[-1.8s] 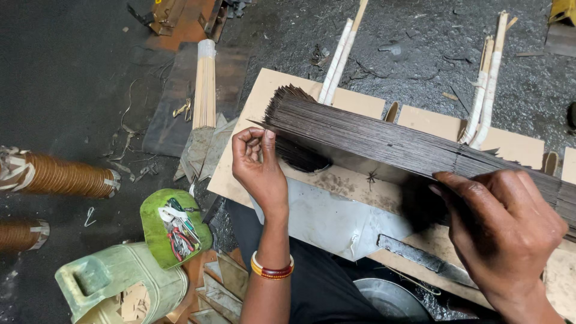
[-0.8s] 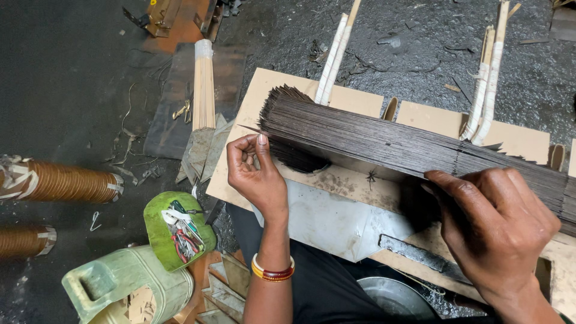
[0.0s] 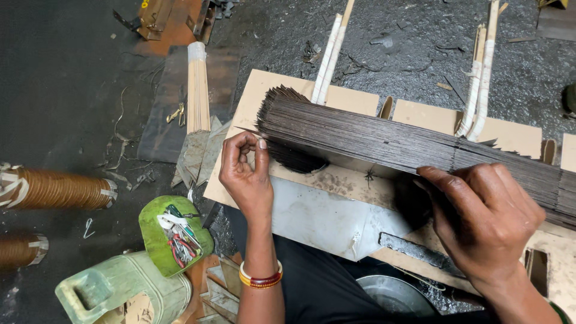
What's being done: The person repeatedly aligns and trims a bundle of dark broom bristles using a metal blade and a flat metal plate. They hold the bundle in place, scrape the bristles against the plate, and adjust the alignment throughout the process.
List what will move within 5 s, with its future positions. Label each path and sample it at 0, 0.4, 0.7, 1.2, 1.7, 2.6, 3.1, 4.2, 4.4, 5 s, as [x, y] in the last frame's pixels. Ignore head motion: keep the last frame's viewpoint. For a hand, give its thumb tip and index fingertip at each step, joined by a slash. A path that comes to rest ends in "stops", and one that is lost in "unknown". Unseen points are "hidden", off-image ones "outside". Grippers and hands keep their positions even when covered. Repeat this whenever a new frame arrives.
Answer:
trapezoid metal sheet: [342, 157] [346, 158] [345, 159] [344, 161] [332, 163] [327, 166] [327, 167] [367, 172] [370, 173] [371, 189]
left hand: [263, 141]/[255, 138] [268, 143]/[256, 141] [268, 150]/[256, 149] [267, 151]/[256, 151] [260, 153]/[246, 147] [287, 153]/[293, 160] [285, 155]/[290, 161] [302, 153]/[307, 157] [309, 153]/[312, 157] [307, 166]/[312, 169]
right hand: [430, 185]/[427, 170] [426, 183]/[431, 171] [425, 186]/[429, 173] [417, 189]/[416, 169] [421, 192]/[410, 166] [419, 206]/[424, 185] [420, 209]/[426, 189] [481, 229]/[490, 206] [495, 228]/[493, 203] [502, 251]/[498, 219]

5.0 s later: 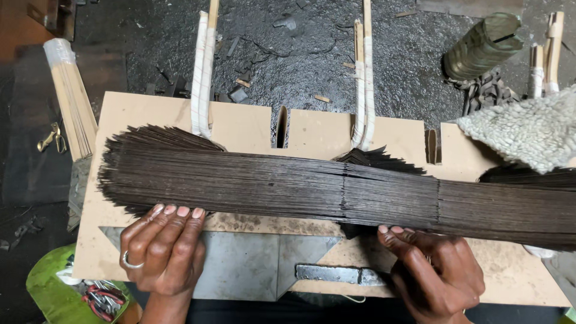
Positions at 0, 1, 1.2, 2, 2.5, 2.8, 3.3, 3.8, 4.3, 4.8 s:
trapezoid metal sheet: [275, 217] [250, 196] [250, 196] [250, 196] [250, 196] [250, 196] [250, 196] [250, 196] [250, 196] hidden
trapezoid metal sheet: [248, 264] [248, 264] [248, 264] [248, 264] [248, 264] [255, 268] [303, 227] [318, 118] [274, 143] [239, 192]
left hand: [196, 209]/[202, 214] [254, 303]/[251, 232] [253, 302]/[252, 235] [248, 304]/[254, 244] [249, 301]/[254, 240] [253, 306]/[258, 249] [322, 308]/[319, 296] [291, 229]/[298, 206] [294, 227]/[299, 205] [288, 235]/[297, 224]
right hand: [399, 254]/[390, 228] [334, 289]/[305, 263] [314, 283]/[299, 258] [297, 291]/[294, 261] [283, 298]/[280, 261] [295, 293]/[291, 260] [395, 255]/[398, 239] [416, 193]/[428, 176] [387, 196]/[393, 183] [358, 213]/[350, 197]

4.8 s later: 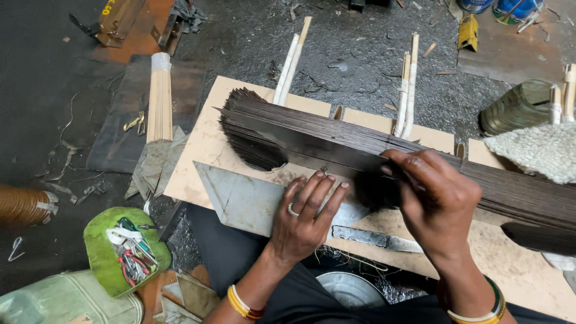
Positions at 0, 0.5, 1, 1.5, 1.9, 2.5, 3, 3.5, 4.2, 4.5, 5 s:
knife with taped handle: [389, 241] [389, 241] [389, 241] [389, 241] [389, 241] [398, 249] [449, 262] [456, 262] [554, 244] [541, 218] [524, 234]
trapezoid metal sheet: [306, 146] [306, 155] [306, 159] [305, 162] [306, 162] [309, 165] [309, 165] [309, 165] [309, 165] hidden hidden
trapezoid metal sheet: [259, 202] [259, 202] [259, 202] [259, 202] [259, 202] [259, 202] [314, 226] [313, 219] [293, 198] [212, 179] [192, 191]
left hand: [330, 199]/[343, 182] [256, 139]/[261, 128] [257, 147]/[261, 139] [260, 152]/[263, 142] [265, 151]/[266, 145] [294, 262]/[309, 196] [295, 254]/[307, 192] [296, 250]/[313, 214] [254, 205]/[267, 190] [195, 213]/[189, 204] [191, 231]/[180, 226]
right hand: [396, 170]/[392, 152] [389, 177]/[371, 154] [376, 180]/[371, 168] [367, 185]/[367, 171] [368, 184]/[365, 174] [393, 261]/[374, 234] [350, 255]/[348, 227] [411, 259]/[423, 235] [534, 254]/[552, 244] [537, 215]/[560, 199] [509, 228]/[525, 233]

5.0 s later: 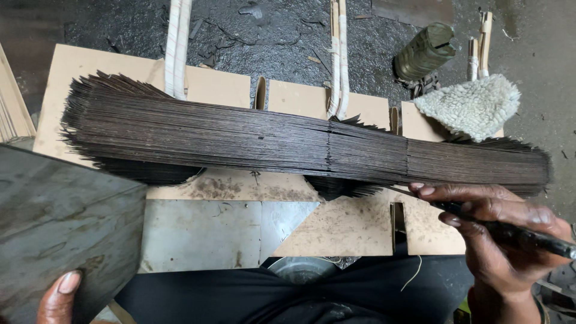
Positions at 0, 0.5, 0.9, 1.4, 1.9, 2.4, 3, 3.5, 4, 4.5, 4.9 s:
knife with taped handle: [464, 211] [469, 199] [469, 211] [464, 207] [437, 209] [422, 215] [451, 220] outside outside outside outside
trapezoid metal sheet: [68, 229] [82, 213] [91, 207] [120, 198] [365, 105] [499, 167] [414, 182] [420, 183] [424, 186] [430, 185] [433, 185]
left hand: [88, 275]/[68, 273] [90, 272]/[64, 277] [97, 273]/[78, 274] [111, 266]/[92, 258] [292, 197]/[281, 164] [444, 190]/[463, 171] [438, 194]/[462, 183] [440, 192]/[457, 184] stops
right hand: [454, 211]/[469, 215] [468, 201]/[500, 186] [464, 211]/[468, 224] [439, 203]/[442, 197] [423, 202]/[442, 203] [408, 208]/[422, 210] [438, 219]/[456, 219] outside outside outside outside

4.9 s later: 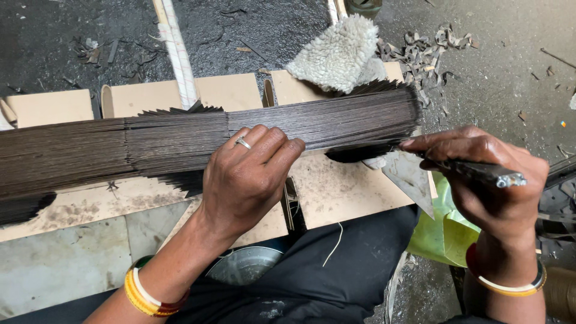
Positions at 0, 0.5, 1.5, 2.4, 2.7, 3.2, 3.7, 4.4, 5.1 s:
knife with taped handle: [448, 164] [455, 163] [447, 164] [440, 183] [442, 185] [444, 180] [381, 182] [325, 183] [325, 183]
trapezoid metal sheet: [311, 149] [308, 149] [309, 148] [321, 150] [331, 149] [325, 153] [305, 162] [318, 151] [316, 149]
left hand: [281, 153]/[293, 148] [279, 151]/[297, 143] [286, 147]/[295, 147] [294, 152]/[297, 155] [306, 147]/[312, 149] [320, 156]/[324, 144] [325, 153]/[323, 148] [314, 155]/[312, 153] [305, 158]/[302, 156]
right hand: [447, 152]/[446, 158] [452, 160]/[463, 156] [439, 154]/[441, 150] [440, 169]/[442, 176] [443, 171]/[439, 176] [446, 168]/[440, 168] unknown

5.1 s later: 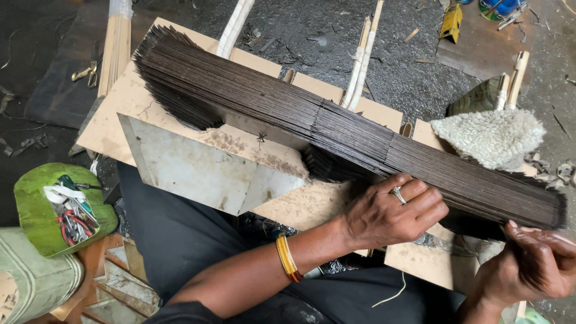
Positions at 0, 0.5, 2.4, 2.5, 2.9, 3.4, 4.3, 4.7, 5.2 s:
trapezoid metal sheet: [450, 207] [446, 208] [406, 193] stops
trapezoid metal sheet: [220, 176] [220, 176] [220, 176] [220, 176] [220, 176] [217, 180] [265, 240] [436, 291] [542, 244]
left hand: [435, 209]/[434, 206] [435, 211]/[431, 209] [302, 192]/[312, 168] [247, 202]/[250, 155] [208, 215]/[225, 147] [209, 213]/[225, 150] [261, 285]/[294, 225] outside/[456, 253] [368, 216]/[395, 194]

